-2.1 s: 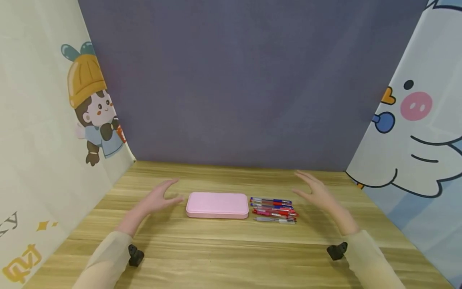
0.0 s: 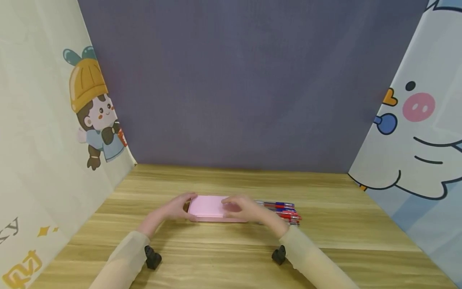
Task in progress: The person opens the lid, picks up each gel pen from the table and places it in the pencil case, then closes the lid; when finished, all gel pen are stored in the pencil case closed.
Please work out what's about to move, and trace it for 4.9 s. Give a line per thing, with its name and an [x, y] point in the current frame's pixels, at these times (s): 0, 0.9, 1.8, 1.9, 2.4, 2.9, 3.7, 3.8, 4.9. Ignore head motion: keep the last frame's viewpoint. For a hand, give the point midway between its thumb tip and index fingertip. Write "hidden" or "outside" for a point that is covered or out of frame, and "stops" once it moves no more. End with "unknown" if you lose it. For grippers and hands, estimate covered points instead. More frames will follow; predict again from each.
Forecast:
left hand: [198, 209] [198, 204] [199, 199] [199, 200] [199, 201] [198, 203] [196, 208] [196, 209] [198, 212]
right hand: [224, 211] [225, 209] [225, 203] [225, 204] [225, 202] [232, 200] [247, 183] stops

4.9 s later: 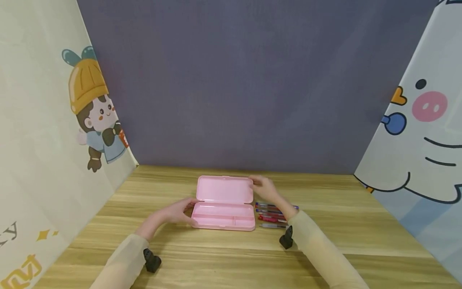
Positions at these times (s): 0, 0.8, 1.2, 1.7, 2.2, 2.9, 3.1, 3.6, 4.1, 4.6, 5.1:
blue gel pen: [274, 205] [274, 205] [274, 205] [274, 205] [274, 205] [274, 205] [278, 205] [278, 204] [279, 198] [270, 193] [255, 195]
right hand: [251, 183] [255, 183] [270, 186] [280, 193] [290, 200] [293, 206] [294, 207] [295, 207] [295, 201] [286, 197] [272, 197]

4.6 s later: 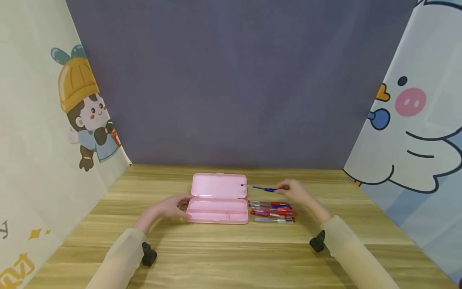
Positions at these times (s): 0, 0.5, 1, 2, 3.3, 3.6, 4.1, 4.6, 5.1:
blue gel pen: [261, 188] [247, 190] [234, 189] [221, 200] stops
right hand: [278, 192] [264, 192] [250, 193] [237, 200] [236, 204] [237, 203] [241, 197] [254, 194] [269, 195]

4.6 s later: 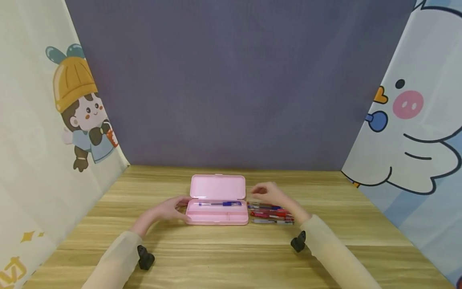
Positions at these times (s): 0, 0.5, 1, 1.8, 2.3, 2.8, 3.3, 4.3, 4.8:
red gel pen: [268, 205] [268, 205] [268, 205] [268, 205] [269, 205] [269, 203] [270, 201] [253, 194] [238, 195]
right hand: [254, 196] [269, 197] [277, 199] [282, 205] [282, 206] [284, 206] [286, 204] [269, 198] [255, 198]

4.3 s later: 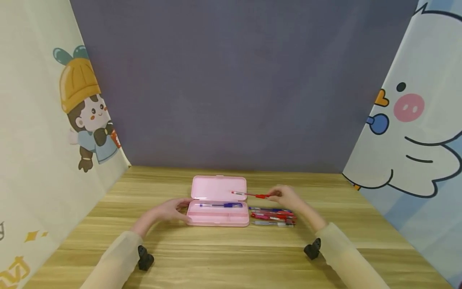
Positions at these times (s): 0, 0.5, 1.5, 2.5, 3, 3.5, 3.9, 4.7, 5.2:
red gel pen: [253, 195] [239, 196] [222, 203] [220, 206] stops
right hand: [269, 199] [255, 199] [236, 203] [236, 207] [236, 208] [237, 208] [237, 206] [250, 197] [261, 195]

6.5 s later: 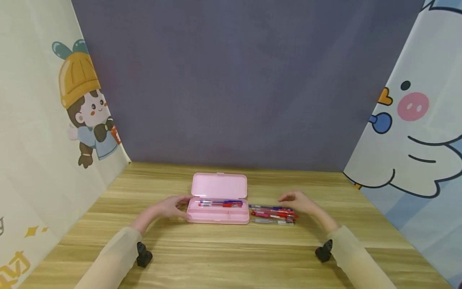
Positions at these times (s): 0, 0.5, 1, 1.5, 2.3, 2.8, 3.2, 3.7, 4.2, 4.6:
blue gel pen: [271, 207] [271, 207] [271, 205] [272, 204] [269, 198] [259, 195] [248, 195] [234, 196] [224, 201] [220, 203]
right hand: [282, 203] [283, 207] [285, 208] [286, 208] [285, 201] [274, 198] [264, 197] [250, 198] [240, 201] [234, 204]

